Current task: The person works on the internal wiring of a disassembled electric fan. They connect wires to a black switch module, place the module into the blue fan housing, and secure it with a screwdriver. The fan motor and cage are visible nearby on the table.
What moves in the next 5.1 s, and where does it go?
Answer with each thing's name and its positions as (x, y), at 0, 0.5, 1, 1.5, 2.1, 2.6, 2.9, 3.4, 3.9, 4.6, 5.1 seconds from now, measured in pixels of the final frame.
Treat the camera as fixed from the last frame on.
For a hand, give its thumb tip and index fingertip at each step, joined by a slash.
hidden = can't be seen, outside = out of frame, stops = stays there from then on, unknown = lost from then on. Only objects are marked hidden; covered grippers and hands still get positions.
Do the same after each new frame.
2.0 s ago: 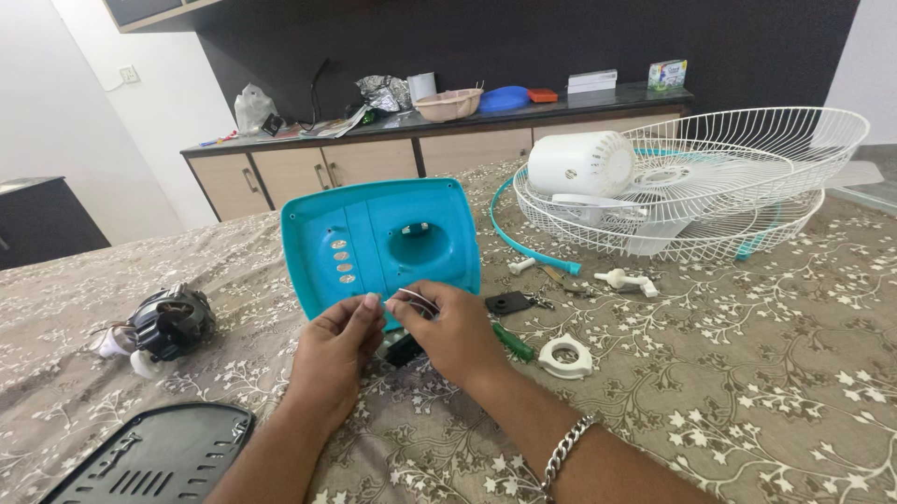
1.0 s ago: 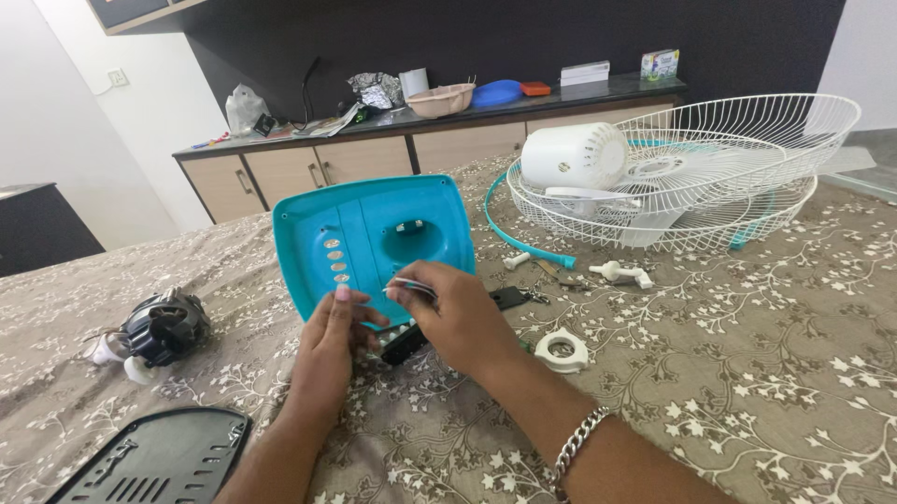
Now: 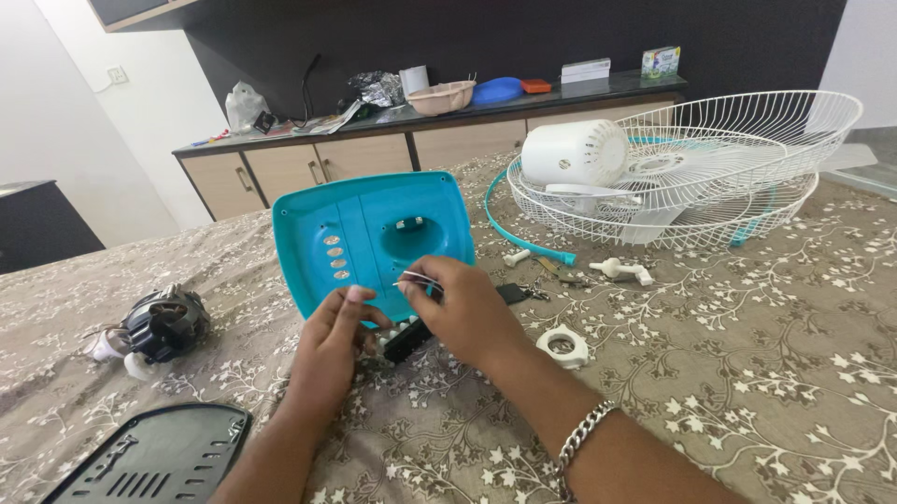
white cylindrical capacitor with wire leads: (423, 280) (405, 303) (423, 290) (417, 303) (420, 293) (430, 294) (439, 279) (426, 299) (461, 339) (462, 346) (428, 295)
left hand: (356, 290)/(378, 297) (376, 302)/(387, 324) (380, 303)/(390, 310) (387, 313)/(398, 318) (378, 288)/(404, 306) (398, 290)/(412, 300) (400, 297)/(397, 294) (381, 289)/(396, 309) (393, 291)/(398, 298) (396, 295)/(400, 302) (387, 293)/(400, 310)
right hand: (407, 288)/(410, 282) (405, 312)/(397, 301) (406, 297)/(405, 303) (405, 309)/(412, 305) (408, 297)/(412, 297) (413, 297)/(418, 288) (417, 284)/(424, 295) (407, 301)/(411, 290) (414, 288)/(418, 302) (411, 292)/(418, 310) (410, 296)/(414, 287)

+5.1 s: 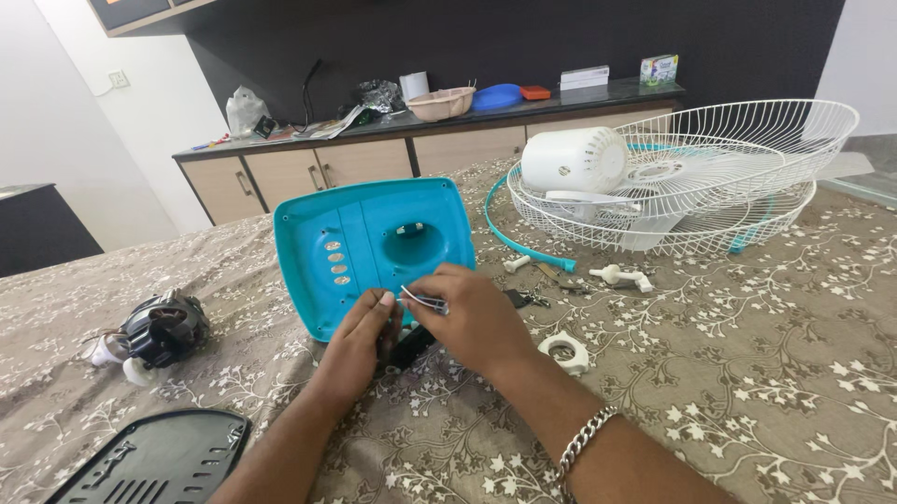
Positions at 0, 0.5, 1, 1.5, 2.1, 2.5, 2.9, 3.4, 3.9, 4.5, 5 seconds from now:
white cylindrical capacitor with wire leads: (426, 301) (450, 346) (414, 301) (430, 284) (453, 351) (428, 284) (417, 301) (423, 285) (413, 301) (427, 286) (426, 292)
left hand: (385, 298)/(397, 316) (384, 294)/(391, 304) (381, 296)/(393, 309) (370, 288)/(396, 307) (388, 297)/(394, 307) (364, 286)/(389, 307) (384, 299)/(395, 309) (367, 291)/(393, 312) (381, 298)/(395, 312) (366, 291)/(391, 303) (389, 302)/(398, 310)
right hand: (408, 302)/(412, 292) (405, 293)/(406, 309) (402, 306)/(411, 306) (412, 289)/(419, 294) (408, 299)/(421, 315) (410, 290)/(415, 292) (405, 310)/(415, 308) (406, 292)/(413, 292) (401, 305)/(408, 298) (407, 291)/(410, 291) (404, 298)/(406, 318)

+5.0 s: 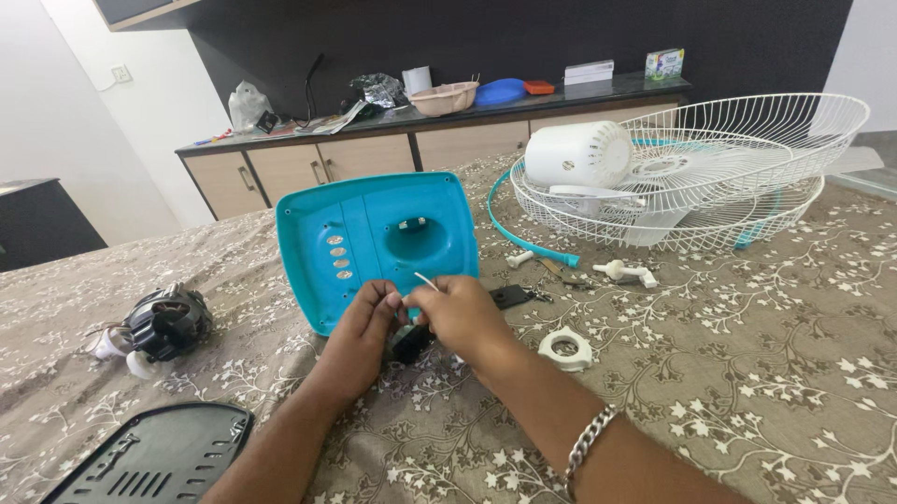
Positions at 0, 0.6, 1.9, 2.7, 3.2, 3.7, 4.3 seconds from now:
white cylindrical capacitor with wire leads: (432, 286) (422, 296) (460, 347) (469, 352) (434, 282) (423, 300) (457, 344)
left hand: (394, 295)/(403, 304) (390, 294)/(406, 304) (391, 291)/(403, 305) (401, 303)/(410, 310) (377, 287)/(393, 304) (392, 295)/(403, 307) (398, 297)/(404, 302)
right hand: (409, 292)/(411, 312) (407, 301)/(410, 293) (417, 292)/(417, 309) (422, 303)/(417, 321) (411, 279)/(414, 293) (410, 305)/(414, 296) (419, 290)/(416, 304)

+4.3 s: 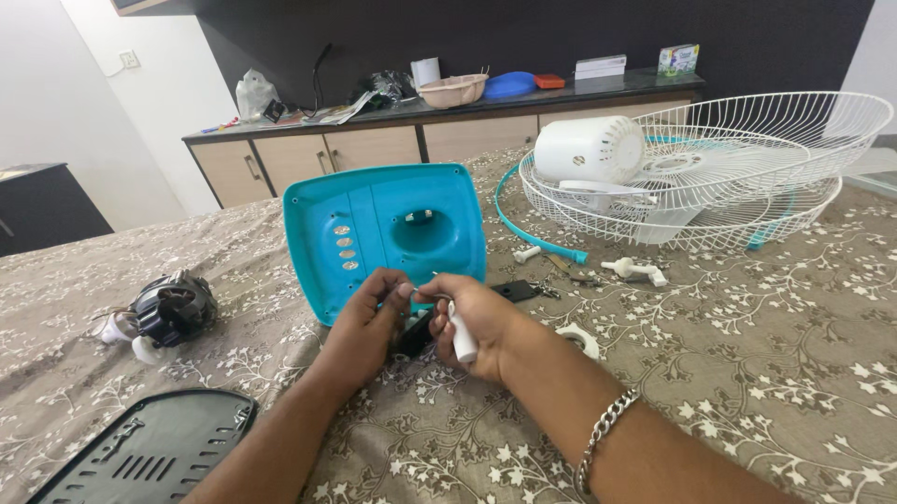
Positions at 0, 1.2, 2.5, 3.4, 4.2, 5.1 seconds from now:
white cylindrical capacitor with wire leads: (462, 339) (405, 285) (435, 290) (447, 277) (471, 335) (429, 288)
right hand: (426, 283)/(422, 297) (405, 279)/(406, 284) (414, 292)/(417, 288) (416, 275)/(420, 267) (415, 281)/(412, 294) (418, 294)/(426, 289)

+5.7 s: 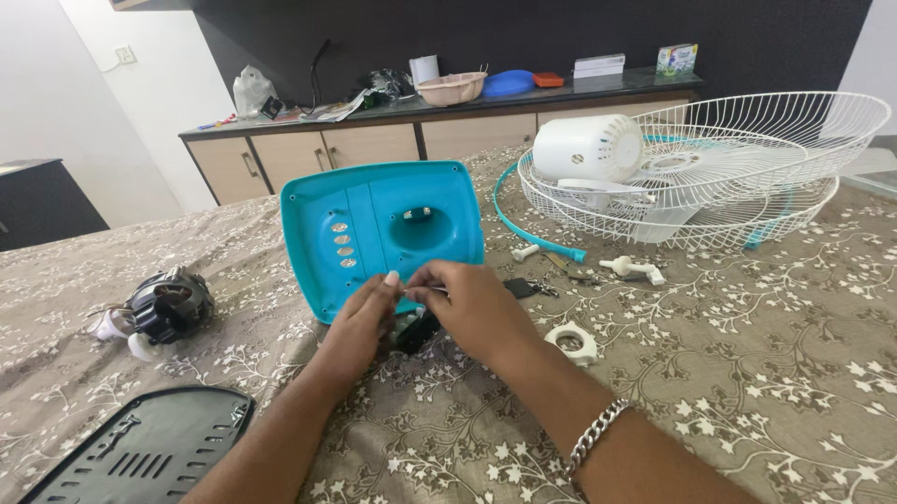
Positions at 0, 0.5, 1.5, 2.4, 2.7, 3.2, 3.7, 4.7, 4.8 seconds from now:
white cylindrical capacitor with wire leads: (423, 288) (423, 313) (416, 288) (417, 291) (426, 317) (424, 279) (424, 311) (461, 340) (459, 335)
left hand: (390, 278)/(401, 301) (400, 291)/(402, 294) (399, 286)/(404, 304) (399, 288)/(408, 305) (405, 294)/(411, 296) (385, 274)/(408, 297) (402, 291)/(411, 298) stops
right hand: (412, 293)/(417, 290) (418, 289)/(423, 308) (418, 287)/(423, 284) (415, 289)/(421, 286) (415, 293)/(416, 313) (419, 282)/(425, 281) (418, 289)/(423, 301) (414, 289)/(404, 300) (415, 287)/(409, 307)

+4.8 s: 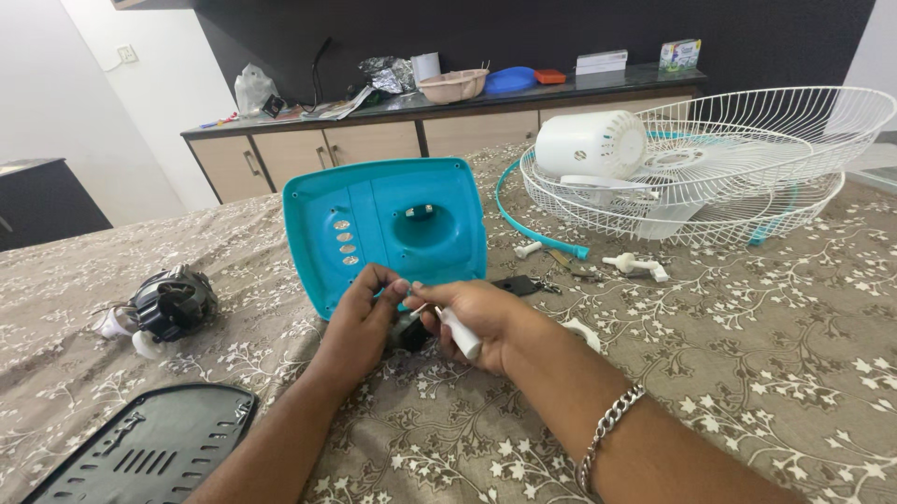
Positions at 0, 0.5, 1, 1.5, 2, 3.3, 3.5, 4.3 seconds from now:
white cylindrical capacitor with wire leads: (460, 333) (428, 286) (432, 312) (416, 284) (437, 312) (478, 296) (489, 285) (447, 331)
black switch module with white buttons: (412, 333) (412, 333) (412, 333) (412, 333) (412, 333) (427, 327) (424, 317) (368, 272)
left hand: (401, 285)/(402, 292) (398, 285)/(411, 299) (395, 278)/(408, 291) (399, 284)/(408, 298) (393, 279)/(409, 293) (435, 314)/(415, 284) (439, 336)/(422, 280) (342, 263)/(372, 259)
right hand: (415, 285)/(409, 305) (414, 286)/(422, 283) (414, 278)/(408, 292) (415, 283)/(424, 281) (415, 282)/(412, 296) (462, 229)/(448, 255) (484, 232)/(478, 252) (414, 273)/(411, 287)

